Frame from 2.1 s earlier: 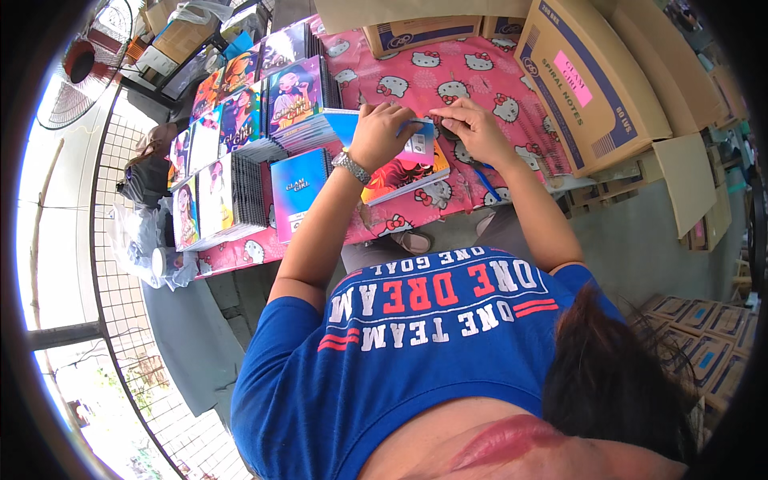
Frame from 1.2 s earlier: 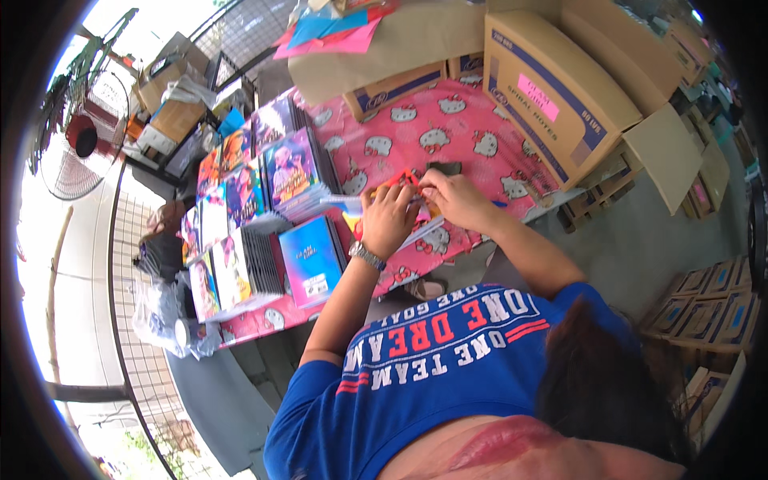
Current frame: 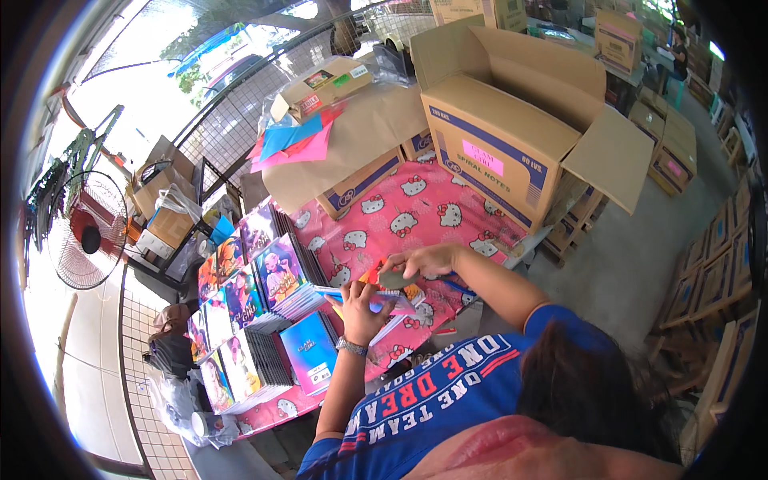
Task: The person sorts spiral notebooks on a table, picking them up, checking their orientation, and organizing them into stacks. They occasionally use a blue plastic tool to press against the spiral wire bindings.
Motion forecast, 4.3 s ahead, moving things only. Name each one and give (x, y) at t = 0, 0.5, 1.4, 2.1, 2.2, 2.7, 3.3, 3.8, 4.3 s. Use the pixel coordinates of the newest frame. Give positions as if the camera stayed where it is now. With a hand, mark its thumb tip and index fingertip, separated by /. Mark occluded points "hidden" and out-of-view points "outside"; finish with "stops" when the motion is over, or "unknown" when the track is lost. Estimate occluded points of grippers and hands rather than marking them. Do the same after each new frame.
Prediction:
orange and blue spiral notebook: (362, 300) (363, 298) (366, 302) (369, 308) (369, 309) (372, 304) (378, 301) (381, 306) (380, 308)
dark green rubber pad: (395, 278) (391, 282) (368, 283) (356, 288) (353, 294) (345, 288) (350, 271) hidden hidden
left hand: (392, 301)/(377, 289) (387, 301)/(372, 287) (367, 305)/(351, 293) (363, 308)/(343, 298) (360, 309)/(340, 298) (347, 306)/(334, 300) (345, 304)/(338, 292) (350, 308)/(339, 305) (351, 309)/(341, 303)
right hand: (405, 276)/(382, 278) (403, 282)/(379, 280) (381, 287)/(359, 282) (371, 291)/(347, 289) (369, 295)/(346, 294) (359, 285)/(339, 284) (360, 267)/(344, 264) (368, 304)/(367, 290) (346, 308)/(350, 299)

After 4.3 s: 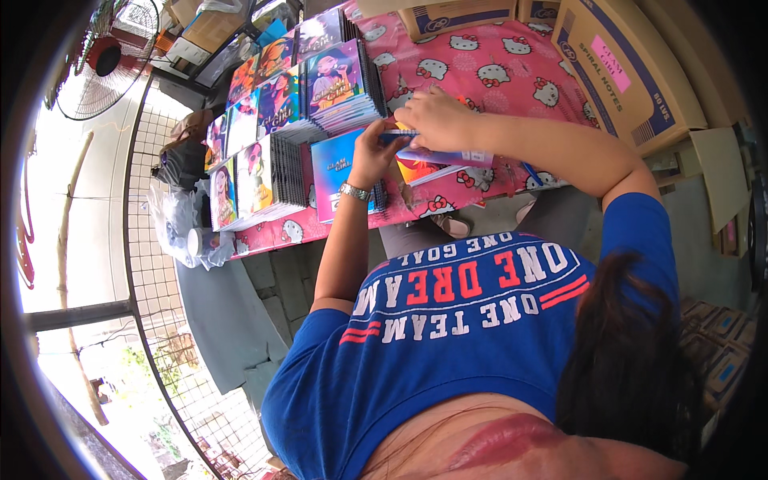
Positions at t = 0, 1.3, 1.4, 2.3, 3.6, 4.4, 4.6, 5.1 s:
orange and blue spiral notebook: (440, 151) (444, 153) (445, 153) (432, 117) (342, 175) stops
orange and blue spiral notebook: (426, 166) (426, 166) (426, 166) (426, 166) (426, 166) (428, 134) (437, 143) (410, 125)
dark green rubber pad: hidden (424, 120) (410, 115) (504, 100) stops
blue-handled pliers: (528, 170) hidden hidden (514, 145) (541, 157) stops
left hand: (407, 140)/(397, 129) (407, 144)/(402, 130) (407, 143)/(402, 128) (390, 122)/(388, 121) (319, 209)/(307, 204) (459, 163)/(459, 142) (448, 167)/(455, 156) (447, 119)/(434, 109)
right hand: (405, 136)/(413, 127) (422, 113)/(414, 124) (415, 116)/(411, 121) (511, 156)/(517, 132) (551, 120)/(561, 107) (529, 81)/(529, 72) (539, 108)/(536, 107) (487, 118)/(483, 97)

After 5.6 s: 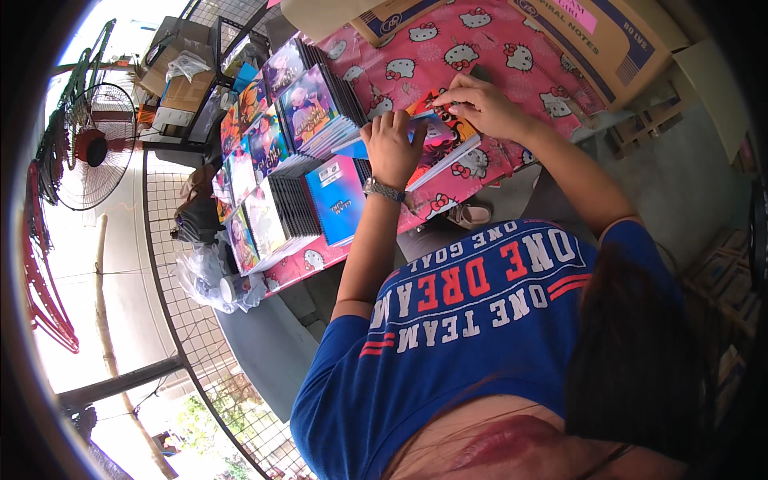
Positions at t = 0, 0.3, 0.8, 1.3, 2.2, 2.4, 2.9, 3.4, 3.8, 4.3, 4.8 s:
orange and blue spiral notebook: (390, 140) (391, 136) (402, 135) (411, 146) (400, 133) (401, 138) (397, 149) (392, 144) (393, 143) (401, 141) (409, 144)
dark green rubber pad: (479, 76) (479, 76) (466, 92) (447, 115) (473, 93) (476, 93) (488, 92) (488, 92) (488, 92) (477, 91) (448, 116)
left hand: (425, 123)/(407, 121) (432, 120)/(419, 109) (435, 127)/(427, 119) (434, 141)/(412, 127) (434, 126)/(416, 117) (427, 127)/(408, 123) (429, 140)/(413, 129) (428, 138)/(410, 128) (427, 136)/(411, 129) (429, 142)/(410, 129) (434, 148)/(417, 134)
right hand: (453, 109)/(436, 104) (453, 106)/(440, 96) (447, 88)/(448, 77) (450, 119)/(426, 112) (465, 97)/(468, 80) (435, 108)/(435, 100) (439, 139)/(440, 129) (430, 135)/(436, 119) (427, 135)/(435, 124) (468, 106)/(467, 90) (458, 126)/(431, 120)

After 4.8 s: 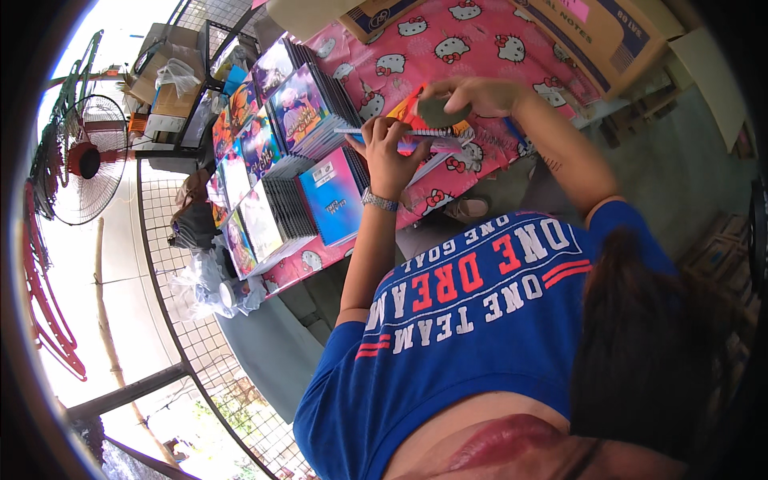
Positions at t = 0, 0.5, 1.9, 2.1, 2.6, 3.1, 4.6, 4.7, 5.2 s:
orange and blue spiral notebook: (401, 140) (399, 138) (418, 143) (416, 146) (412, 148) (419, 141) (399, 105) (399, 105) (325, 167)
dark green rubber pad: (440, 110) (427, 118) (412, 111) (406, 112) (383, 120) (376, 120) (468, 75) stops
blue-handled pliers: (515, 128) (515, 128) hidden hidden hidden hidden (376, 156) (375, 156) (461, 115)
left hand: (427, 142)/(409, 128) (424, 144)/(403, 128) (414, 143)/(391, 126) (411, 143)/(389, 127) (389, 147)/(371, 136) (391, 139)/(376, 128) (364, 140)/(359, 129) (366, 141)/(360, 130) (288, 153)/(291, 146)
right hand: (451, 120)/(423, 114) (448, 115)/(413, 113) (418, 121)/(399, 117) (417, 116)/(394, 119) (392, 128)/(375, 126) (394, 119)/(373, 121) (398, 164)/(378, 136) (395, 165)/(377, 136) (470, 134)/(457, 105)

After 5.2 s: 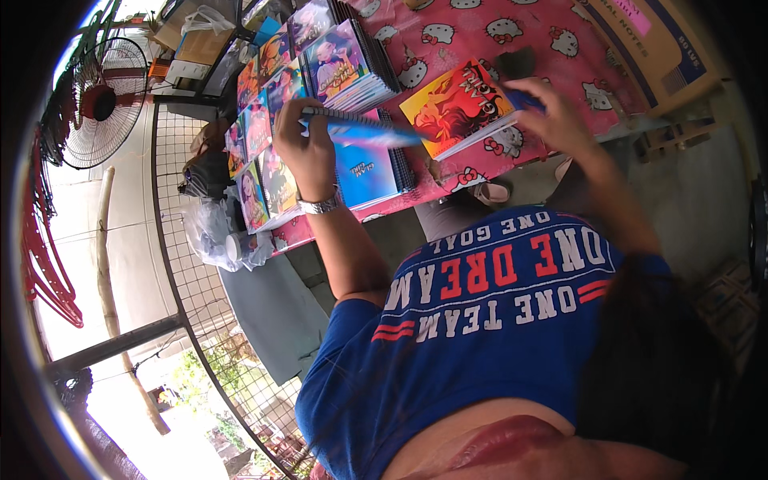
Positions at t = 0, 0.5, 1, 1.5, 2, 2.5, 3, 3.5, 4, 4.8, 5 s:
orange and blue spiral notebook: (362, 130) (366, 154) (361, 159) stops
orange and blue spiral notebook: (456, 107) (456, 107) (467, 100) (455, 90) (451, 101) (451, 101) (453, 94) (458, 96) (452, 105) stops
dark green rubber pad: (515, 64) (515, 64) (515, 64) (515, 64) (515, 64) (515, 64) (506, 61) (492, 84) (494, 80) (469, 79) (455, 82)
blue-handled pliers: (521, 98) (576, 117) (576, 117) (576, 117) (576, 117) (576, 117) (576, 117) (576, 117) (576, 117) hidden hidden
left hand: (320, 110)/(324, 103) (380, 128)/(371, 116) (474, 128)/(477, 112) (451, 88)/(448, 77) (462, 100)/(450, 90) (474, 95)/(471, 80) (467, 100)/(456, 86) (477, 111)/(456, 91) (473, 117)/(450, 91) (459, 111)/(435, 86) (442, 106)/(424, 89)
right hand: (516, 120)/(506, 88) (580, 54)/(586, 43) (575, 44)/(570, 32) (492, 74)/(481, 64) (488, 97)/(478, 85) (488, 94)/(480, 71) (502, 69)/(507, 49) (508, 76)/(480, 82) (492, 83)/(463, 79) (474, 85)/(455, 82) (464, 84)/(447, 80)

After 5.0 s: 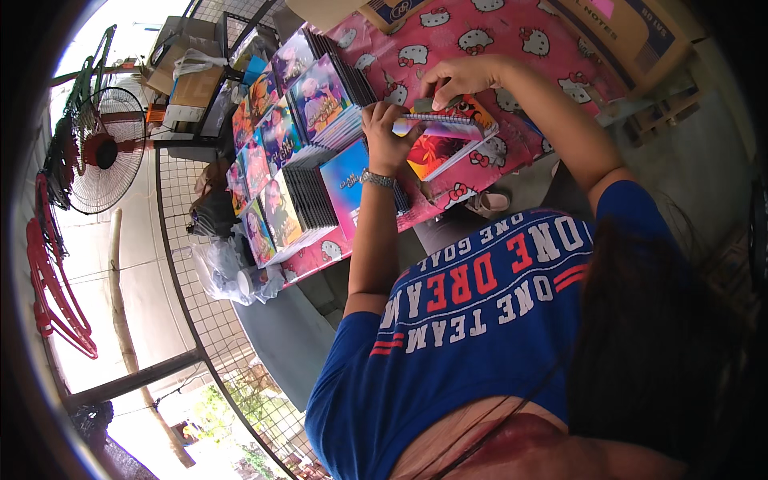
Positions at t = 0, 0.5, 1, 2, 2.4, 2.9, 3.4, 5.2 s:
orange and blue spiral notebook: (428, 127) (445, 135) (447, 136) (446, 125) (422, 96) (430, 97) (420, 93) (351, 188)
orange and blue spiral notebook: (442, 145) (442, 145) (442, 145) (442, 145) (442, 145) (442, 145) (442, 145) (423, 113)
dark green rubber pad: (427, 104) (461, 102) (428, 111) (455, 75) (492, 76) stops
blue-handled pliers: hidden hidden hidden hidden (532, 124) (413, 140) (414, 148) (540, 138)
left hand: (425, 127)/(406, 113) (446, 135)/(424, 119) (435, 134)/(412, 118) (402, 125)/(393, 118) (389, 120)/(385, 118) (390, 122)/(388, 118) (384, 133)/(381, 126) (432, 108)/(427, 99)
right hand: (440, 104)/(425, 102) (455, 106)/(439, 108) (436, 112)/(421, 111) (450, 86)/(453, 74) (527, 137)/(527, 107) (426, 147)/(415, 118) (412, 149)/(406, 139) (476, 93)/(462, 83)

